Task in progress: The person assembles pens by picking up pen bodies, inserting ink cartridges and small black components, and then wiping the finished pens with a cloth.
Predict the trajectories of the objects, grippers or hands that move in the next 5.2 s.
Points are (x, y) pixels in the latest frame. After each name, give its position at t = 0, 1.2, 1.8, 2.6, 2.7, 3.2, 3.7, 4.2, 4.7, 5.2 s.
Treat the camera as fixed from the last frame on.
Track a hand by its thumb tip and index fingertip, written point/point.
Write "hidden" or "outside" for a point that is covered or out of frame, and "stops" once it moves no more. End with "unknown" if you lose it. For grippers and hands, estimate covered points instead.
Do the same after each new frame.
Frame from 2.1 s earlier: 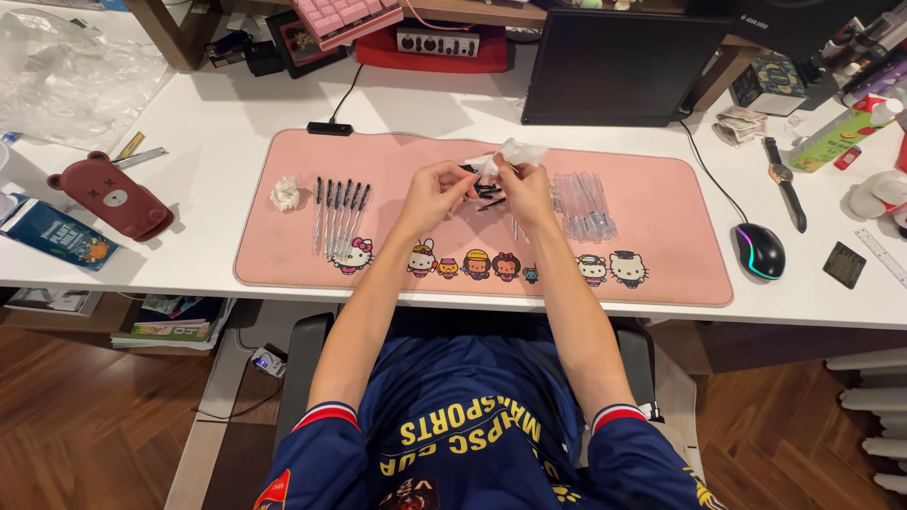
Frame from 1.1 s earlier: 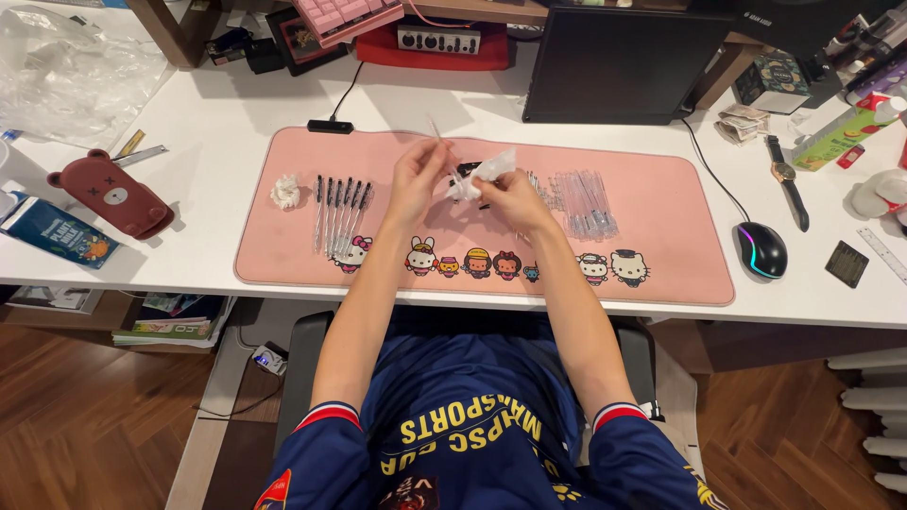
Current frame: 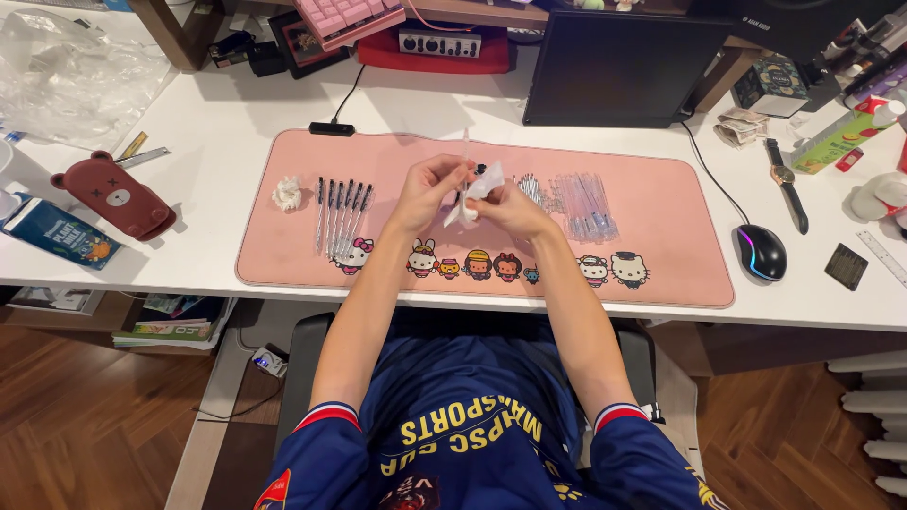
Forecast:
white wiping tissue: (478, 190) (477, 188) (482, 180) (520, 118) (515, 116) (503, 138) stops
thin ink cartridge: (465, 163) (443, 153) (449, 139) (428, 125) (430, 126) (440, 136) (444, 138) (445, 139) (449, 140) (473, 164)
clear pen barrel: hidden hidden hidden hidden hidden hidden hidden hidden (563, 140) (531, 146)
left hand: (471, 168)/(473, 160) (448, 153)/(445, 144) (465, 161)/(461, 154) (432, 144)/(435, 130) (433, 145)/(437, 131) (439, 152)/(443, 136) (442, 153)/(443, 137) (443, 153)/(444, 138) (446, 158)/(448, 142) (466, 176)/(475, 166)
right hand: (463, 206)/(464, 201) (473, 208)/(472, 204) (472, 200)/(475, 203) (517, 128)/(526, 117) (523, 127)/(524, 109) (527, 131)/(536, 122) (551, 176)/(559, 178) (541, 172)/(558, 178) (563, 141)/(566, 139) (530, 137)/(534, 132)

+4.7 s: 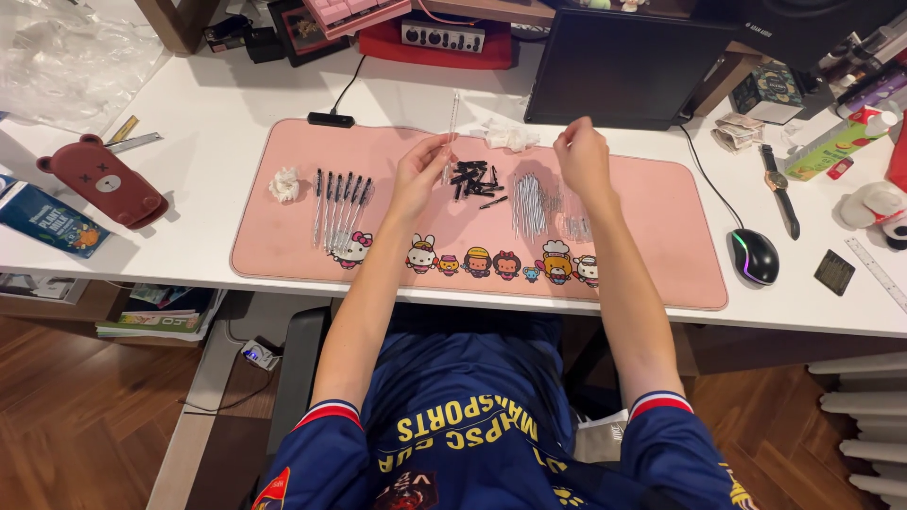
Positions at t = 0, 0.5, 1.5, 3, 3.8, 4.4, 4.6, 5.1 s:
thin ink cartridge: (452, 135) (476, 159) (436, 147) (461, 156) (470, 163) (507, 164) (512, 171) hidden
clear pen barrel: (565, 139) (536, 143) (487, 152) (487, 152) (487, 161) (511, 161) (514, 168) (506, 158)
left hand: (448, 153)/(451, 137) (469, 172)/(477, 162) (448, 149)/(443, 146) (463, 156)/(457, 155) (472, 163)/(466, 162) (474, 174)/(483, 171) (491, 208)/(500, 196) (495, 206)/(503, 199)
right hand: (566, 140)/(568, 138) (534, 134)/(538, 130) (514, 153)/(521, 152) (502, 159)/(500, 151) (501, 158)/(505, 149) (544, 145)/(543, 137) (528, 150)/(526, 138) (518, 157)/(521, 128)

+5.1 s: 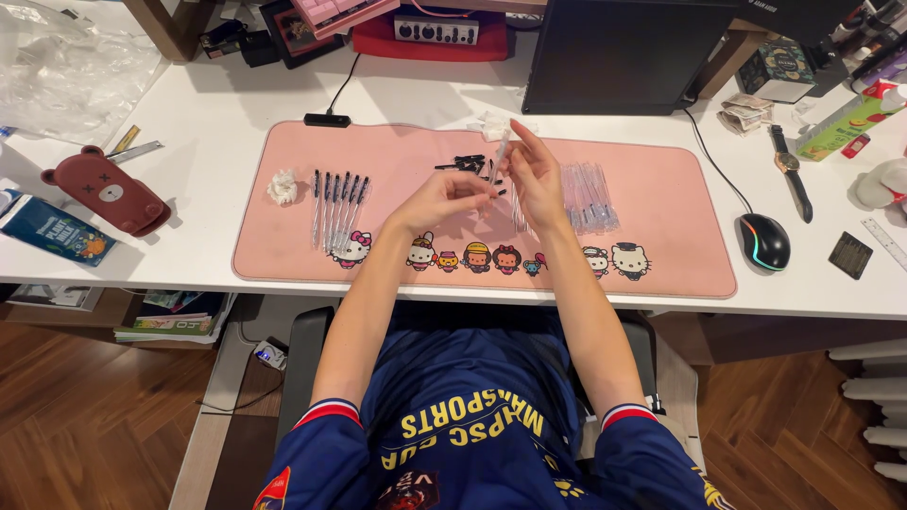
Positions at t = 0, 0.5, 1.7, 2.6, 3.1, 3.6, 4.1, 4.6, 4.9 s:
clear pen barrel: (500, 153) (504, 162) (489, 184) stops
right hand: (513, 151)/(515, 121) (517, 148)/(512, 130) (492, 164)/(491, 148) stops

